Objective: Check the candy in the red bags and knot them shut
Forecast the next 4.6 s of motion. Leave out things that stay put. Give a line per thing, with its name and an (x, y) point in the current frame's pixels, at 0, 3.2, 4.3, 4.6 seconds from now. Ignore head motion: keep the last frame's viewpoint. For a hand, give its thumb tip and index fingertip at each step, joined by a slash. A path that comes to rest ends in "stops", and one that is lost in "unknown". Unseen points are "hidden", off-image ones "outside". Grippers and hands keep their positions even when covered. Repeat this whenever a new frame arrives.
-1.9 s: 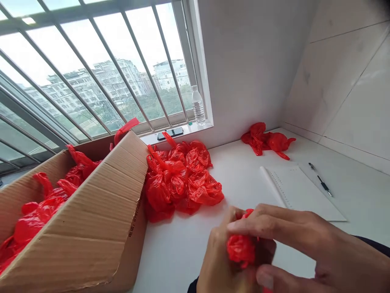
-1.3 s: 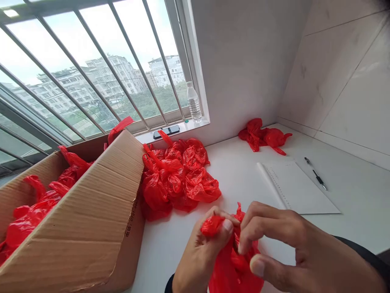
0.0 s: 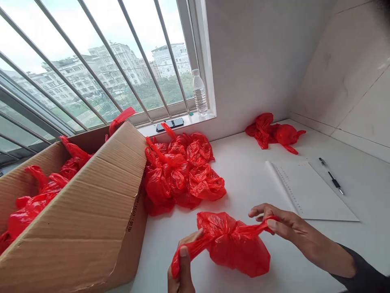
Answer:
red plastic candy bag: (235, 243) (194, 159) stops
red plastic candy bag: (263, 125) (257, 140) (236, 237) (234, 238)
right hand: (267, 220)/(266, 232) (277, 144)/(271, 138) (257, 236)/(251, 238) (264, 232)/(256, 223)

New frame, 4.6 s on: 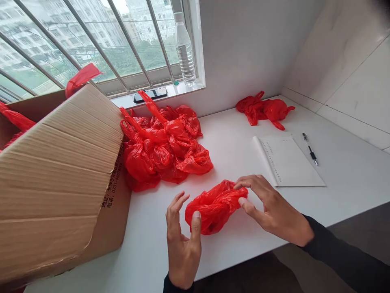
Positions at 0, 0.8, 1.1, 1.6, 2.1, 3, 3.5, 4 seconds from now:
red plastic candy bag: (213, 208) (211, 204) (212, 203) (209, 208) (215, 201) (212, 217) (208, 217) (211, 218)
left hand: (196, 211)/(192, 198) (182, 206)/(183, 205) (180, 213)/(176, 208) (191, 222)/(181, 211) (185, 218)/(184, 213) (186, 205)/(189, 209) (179, 213)/(178, 207) (187, 221)/(178, 213)
right hand: (242, 200)/(235, 192) (242, 186)/(241, 189) (253, 179)/(252, 177) (232, 197)/(230, 204) (242, 175)/(238, 174) (238, 202)/(232, 207) (226, 218)/(223, 215) unknown

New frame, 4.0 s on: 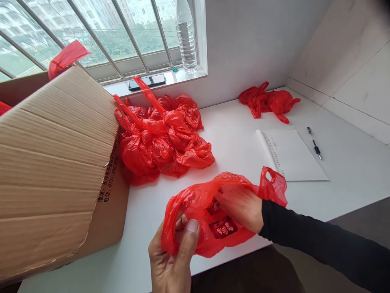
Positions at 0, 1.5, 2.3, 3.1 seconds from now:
red plastic candy bag: (216, 215) (224, 207) (221, 210) (222, 211)
left hand: (191, 219)/(180, 209) (203, 214)/(204, 217) (199, 212)/(197, 211) (199, 210)/(199, 210)

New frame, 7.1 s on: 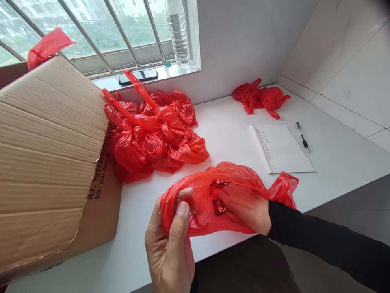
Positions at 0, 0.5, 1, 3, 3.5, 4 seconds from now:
red plastic candy bag: (219, 199) (226, 207) (225, 203) (222, 197) (234, 204) (289, 235)
left hand: (183, 200)/(186, 193) (182, 206)/(186, 194) (184, 209)/(185, 198) (189, 199)/(190, 192) (168, 218)/(167, 203) (142, 190)/(147, 188)

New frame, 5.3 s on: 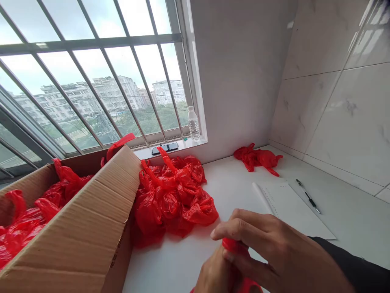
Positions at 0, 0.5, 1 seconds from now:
red plastic candy bag: (239, 269) (224, 269) (229, 280)
right hand: (230, 254)/(215, 247) (235, 257)/(236, 262) (218, 243)/(207, 246)

